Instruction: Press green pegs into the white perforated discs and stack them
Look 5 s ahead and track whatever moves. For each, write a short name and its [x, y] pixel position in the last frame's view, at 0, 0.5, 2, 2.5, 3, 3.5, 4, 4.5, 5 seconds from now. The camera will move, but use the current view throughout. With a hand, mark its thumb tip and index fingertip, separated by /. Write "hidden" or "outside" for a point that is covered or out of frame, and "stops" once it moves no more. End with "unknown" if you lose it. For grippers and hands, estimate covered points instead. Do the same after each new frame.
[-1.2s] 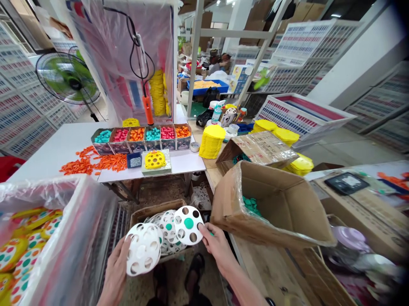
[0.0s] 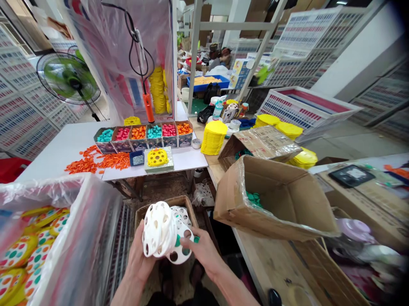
stack of white perforated discs: [158, 229] [154, 234] [170, 243] [168, 234] [168, 235] [167, 239] [167, 242] [167, 250] [162, 249]
white perforated disc: [179, 244] [179, 227] hidden hidden hidden hidden hidden hidden hidden
green peg: hidden hidden hidden [198, 242] [200, 239] [200, 240] [199, 238] [197, 236] [193, 233]
left hand: [148, 221]/[156, 213] [142, 225]/[145, 221] unknown
right hand: [180, 238]/[188, 240] [192, 219]/[189, 226] [189, 222]/[194, 232] [196, 237]/[195, 230] [198, 225]/[192, 229] [198, 231]/[192, 227] [199, 235]/[196, 224] [199, 236]/[199, 226] [196, 234]/[196, 229]

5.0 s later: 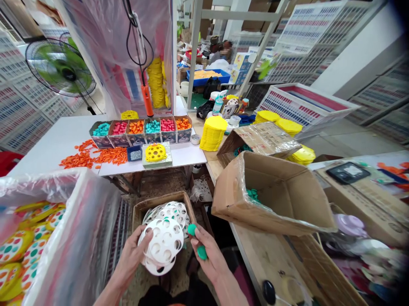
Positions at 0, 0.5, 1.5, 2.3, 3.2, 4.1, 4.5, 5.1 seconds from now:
stack of white perforated discs: [160, 246] [146, 235] [146, 247] [165, 256] [183, 255] [185, 257] [187, 253] [186, 248]
white perforated disc: hidden hidden hidden [172, 250] [188, 249] [192, 251] [195, 248] [193, 246]
green peg: [192, 229] [183, 232] [175, 252] [177, 253] [194, 251] [197, 249] [199, 245] [197, 250]
green peg: [202, 252] [190, 252] [181, 278] hidden hidden hidden hidden hidden
left hand: [154, 232]/[154, 234] [141, 225]/[141, 227] [141, 235]/[142, 235] [167, 238]/[166, 238] [183, 237]/[181, 239] [182, 238]/[181, 239] [183, 236]/[181, 237] [181, 235]/[181, 233]
right hand: [195, 230]/[194, 225] [185, 231]/[187, 228] [180, 248]/[180, 244] [181, 248]/[180, 250] [197, 247]/[195, 250] [196, 251]/[202, 232] [200, 249]/[202, 244] [198, 249]/[200, 253]

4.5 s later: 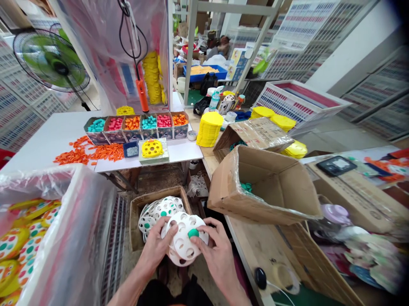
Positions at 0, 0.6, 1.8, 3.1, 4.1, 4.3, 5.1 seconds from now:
stack of white perforated discs: [182, 241] [181, 237] [182, 239] [160, 256] [158, 250] [161, 248] [164, 245]
white perforated disc: [190, 236] [188, 234] [190, 238] [175, 234] [167, 209] stops
green peg: [193, 234] [192, 238] [191, 239] [175, 233] [168, 206] stops
left hand: [178, 225]/[176, 227] [177, 225]/[177, 224] [178, 225]/[177, 226] [153, 236]/[157, 236] [150, 234]/[152, 236] [152, 233]/[153, 233] [155, 230]/[157, 228]
right hand: [195, 237]/[197, 232] [193, 237]/[195, 241] [193, 236]/[201, 229] [182, 220]/[183, 220] [191, 244]/[189, 229] [187, 242]/[185, 231] [190, 229]/[188, 226]

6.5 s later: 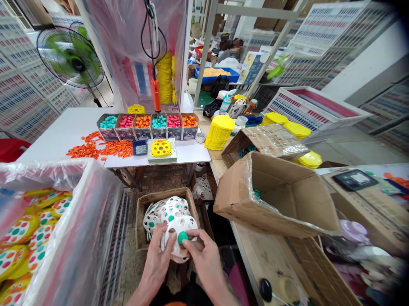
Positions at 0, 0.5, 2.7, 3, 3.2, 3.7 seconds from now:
stack of white perforated discs: [178, 241] [179, 241] [158, 258] [144, 267] [141, 260] [161, 235]
white perforated disc: [180, 236] [182, 236] [185, 222] [162, 213] [165, 214] hidden
green peg: [183, 238] [182, 237] [186, 221] [160, 213] hidden hidden
left hand: [175, 234]/[173, 230] [173, 235]/[174, 229] [153, 253]/[146, 244] [133, 268]/[137, 243] [132, 257]/[137, 238] [152, 235]/[158, 208]
right hand: [183, 239]/[185, 237] [185, 238]/[193, 223] [188, 218]/[191, 211] [170, 212]/[175, 202] [162, 233]/[161, 225] [178, 228]/[182, 214]

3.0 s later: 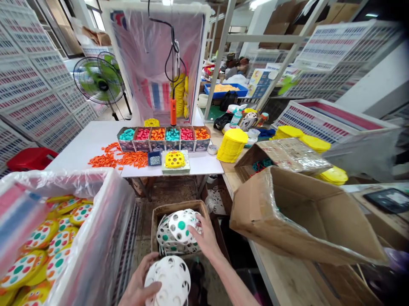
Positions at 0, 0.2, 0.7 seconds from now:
stack of white perforated discs: [168, 282] [165, 275] [187, 249]
left hand: [159, 282]/[159, 256] [158, 270]/[159, 251] [181, 247]/[182, 220]
right hand: [192, 225]/[196, 215] [185, 247]/[182, 238] [205, 243]/[205, 228]

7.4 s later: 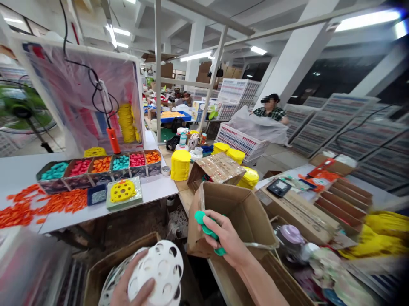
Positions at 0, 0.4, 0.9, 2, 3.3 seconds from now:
stack of white perforated discs: [157, 274] [156, 274] [158, 287] [161, 295] [129, 296]
green peg: [200, 218] [169, 270] [172, 282] [173, 289] [147, 287]
handful of green pegs: [214, 238] [184, 273] [188, 270] [191, 269] [173, 296]
left hand: [152, 272]/[146, 252] [151, 276]/[147, 252] [158, 293]/[159, 263] [162, 298]/[163, 271] [113, 300]/[117, 282]
right hand: [203, 217]/[199, 223] [171, 268]/[171, 283] [174, 280]/[177, 290] [176, 288]/[181, 266] [159, 269]/[166, 276]

